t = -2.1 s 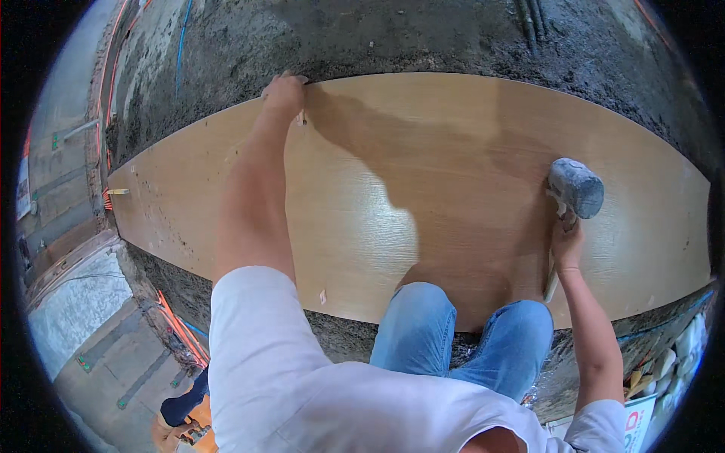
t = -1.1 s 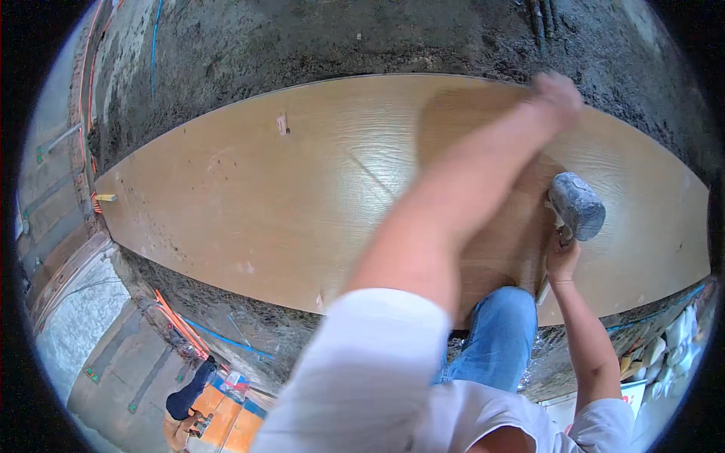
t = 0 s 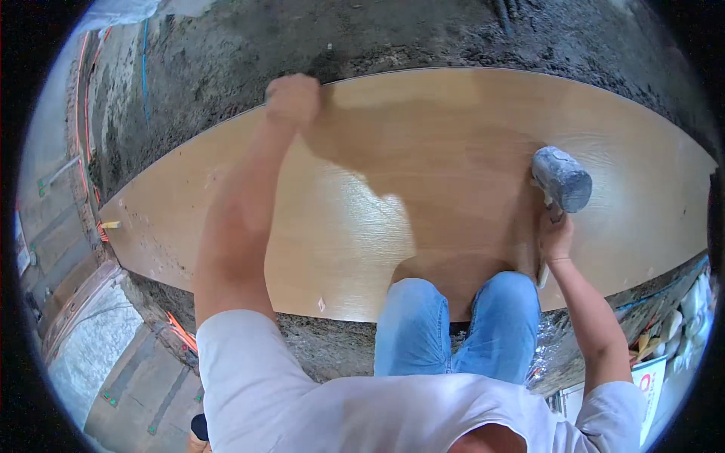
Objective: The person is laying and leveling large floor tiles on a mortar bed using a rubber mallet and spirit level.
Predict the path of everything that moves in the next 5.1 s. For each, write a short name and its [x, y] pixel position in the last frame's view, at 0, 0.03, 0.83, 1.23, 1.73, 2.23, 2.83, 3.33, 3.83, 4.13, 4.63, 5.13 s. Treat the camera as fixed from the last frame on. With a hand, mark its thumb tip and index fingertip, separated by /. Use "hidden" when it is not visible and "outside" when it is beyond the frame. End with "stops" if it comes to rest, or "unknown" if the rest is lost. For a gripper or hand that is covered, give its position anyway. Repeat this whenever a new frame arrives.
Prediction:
rubber mallet with wooden handle: [560, 186] [561, 186] [563, 187] [550, 164] [534, 201] stops
thin white guide string: [397, 70] [401, 70] [382, 87] [375, 100] [357, 108] [466, 115] [500, 96] [580, 86] [577, 100] [560, 113] [598, 87] [598, 87]
left hand: [304, 98]/[304, 97] [319, 95]/[318, 94] [349, 104]/[336, 82] [348, 120]/[340, 100] [349, 125]/[341, 106] [366, 153]/[344, 126] [329, 117]/[324, 103] [516, 89]/[527, 66] [516, 95]/[517, 70] [519, 101]/[516, 72] [518, 101]/[513, 74] [516, 87]/[510, 59]
right hand: [547, 212]/[551, 206] [547, 213]/[551, 207] [566, 209]/[586, 192] [539, 176]/[561, 137] [436, 129]/[431, 104] [296, 115]/[295, 111] [536, 93]/[533, 88] [665, 117]/[664, 113] [663, 128]/[661, 129] [679, 138]/[680, 141] [611, 117]/[605, 102] [568, 260]/[573, 247]

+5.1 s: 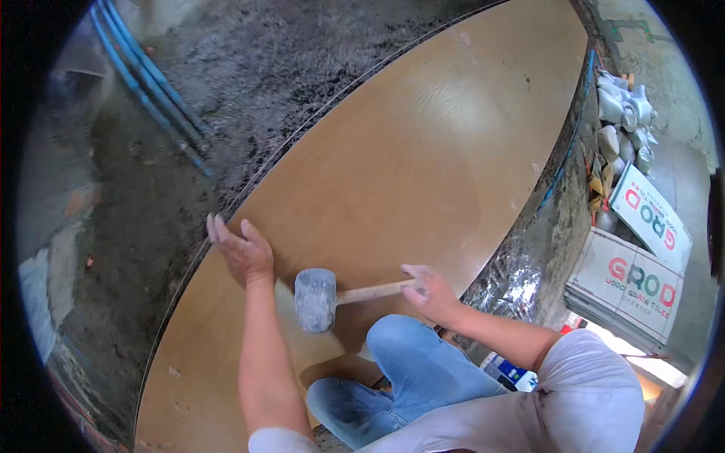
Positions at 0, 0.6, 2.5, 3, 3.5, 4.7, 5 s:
left hand: [243, 223]/[217, 217] [266, 403]/[249, 396] outside [364, 434]/[351, 431] [339, 428]/[336, 406] [353, 393]/[330, 398] [271, 389]/[252, 395]
right hand: [407, 288]/[406, 271] [462, 319]/[461, 303] [368, 445]/[357, 438] [477, 290]/[471, 280] [499, 311]/[480, 312] [374, 255]/[373, 240] [373, 257]/[370, 242]

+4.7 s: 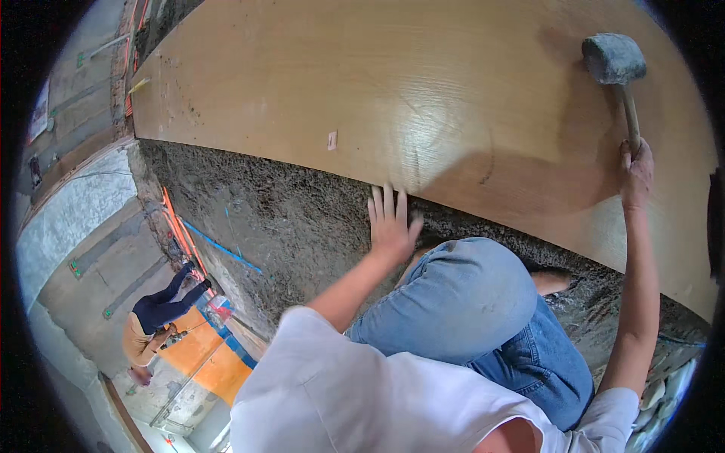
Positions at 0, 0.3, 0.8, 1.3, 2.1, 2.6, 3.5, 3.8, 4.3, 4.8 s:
rubber mallet with wooden handle: [616, 68] [616, 70] [547, 83] [482, 127] [533, 163] [648, 235] [697, 271] hidden hidden hidden
left hand: [418, 208]/[399, 176] [398, 71]/[368, 51] [387, 33]/[352, 27] [393, 29]/[360, 20] [376, 46]/[368, 32] [361, 36]/[338, 20] [642, 124]/[654, 99] [653, 109]/[661, 81] [654, 117]/[662, 88] [652, 110]/[662, 84]
right hand: [628, 144]/[634, 139] [626, 143]/[634, 134] [550, 126]/[541, 147] [500, 157]/[507, 172] [528, 195]/[525, 210] [616, 235]/[596, 233] [682, 256]/[669, 249] [695, 227]/[682, 223] unknown

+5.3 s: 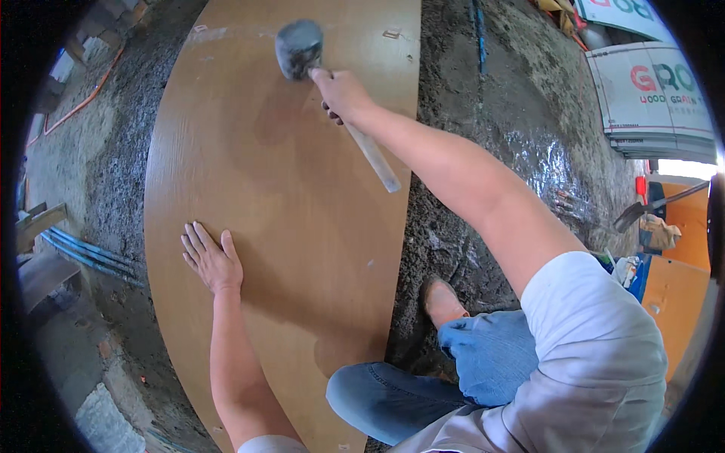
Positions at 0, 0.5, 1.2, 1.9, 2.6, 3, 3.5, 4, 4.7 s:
rubber mallet with wooden handle: [304, 58] [308, 95] [210, 315] [208, 399] [273, 403] [323, 407] [331, 416] [295, 420] [221, 406]
left hand: [225, 233]/[194, 224] [410, 273]/[407, 243] [248, 411]/[248, 424] [246, 409]/[246, 422] [261, 417]/[247, 423] [261, 420]/[247, 425] [259, 420]/[246, 426] [266, 416]/[252, 423] [264, 415]/[250, 421]
right hand: [317, 65]/[322, 90] [321, 114]/[329, 116] [236, 323]/[244, 311] [216, 400]/[226, 389] [293, 408]/[292, 394] [332, 411]/[325, 399] [337, 416]/[331, 408] [309, 420]/[302, 409] [237, 408]/[241, 395]

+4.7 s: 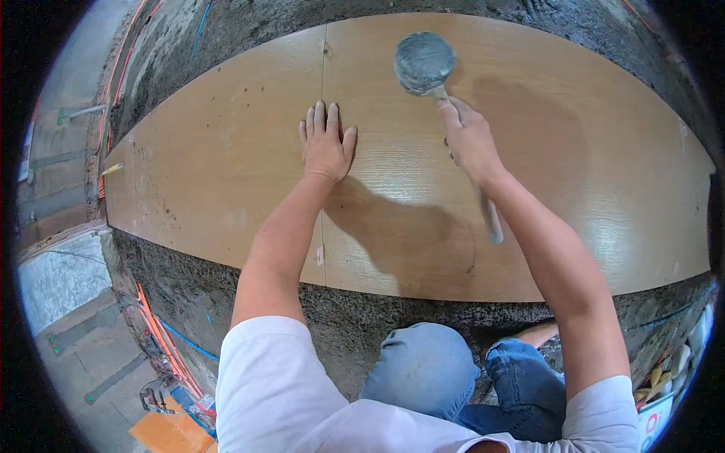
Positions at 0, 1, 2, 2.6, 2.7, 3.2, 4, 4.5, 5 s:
rubber mallet with wooden handle: [428, 71] [558, 225] [513, 234] [563, 172] [570, 185] [639, 246] [590, 108] [592, 127] [595, 140]
left hand: [352, 131]/[331, 106] [369, 185]/[329, 181] [360, 159]/[325, 153] [354, 122]/[318, 122] [356, 124]/[320, 123] [566, 278]/[580, 270] [517, 101]/[488, 71] [518, 105]/[489, 76] [589, 62]/[595, 44]
right hand: [441, 99]/[439, 107] [562, 245]/[554, 258] [523, 250]/[516, 253] [565, 196]/[553, 194] [572, 208]/[560, 212] [638, 265]/[624, 266] [596, 124]/[585, 129] [602, 138]/[597, 155] [600, 156]/[595, 165]

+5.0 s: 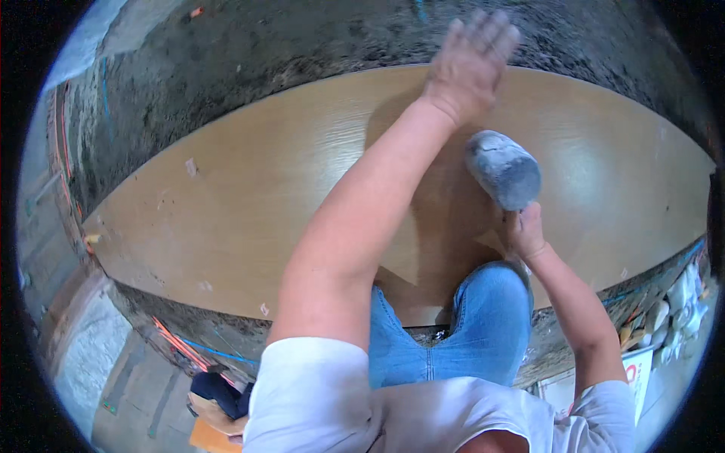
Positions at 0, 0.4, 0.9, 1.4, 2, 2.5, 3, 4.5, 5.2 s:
rubber mallet with wooden handle: [505, 176] [466, 171] [587, 155] [612, 190] [591, 195] [586, 191] [627, 185] [640, 167] [639, 179]
left hand: [503, 85]/[520, 53] [474, 106]/[490, 79] [461, 100]/[473, 70] [457, 97]/[466, 66] [613, 133]/[627, 112] [633, 111]/[640, 82] [579, 143]/[587, 110] [581, 144]/[590, 111] [522, 142]/[522, 99]
right hand: [504, 203]/[502, 205] [482, 198]/[485, 190] [584, 176]/[575, 172] [609, 205]/[596, 199] [591, 210]/[585, 202] [585, 208]/[581, 201] [623, 204]/[608, 196] [633, 181]/[617, 184] [637, 191]/[623, 194]

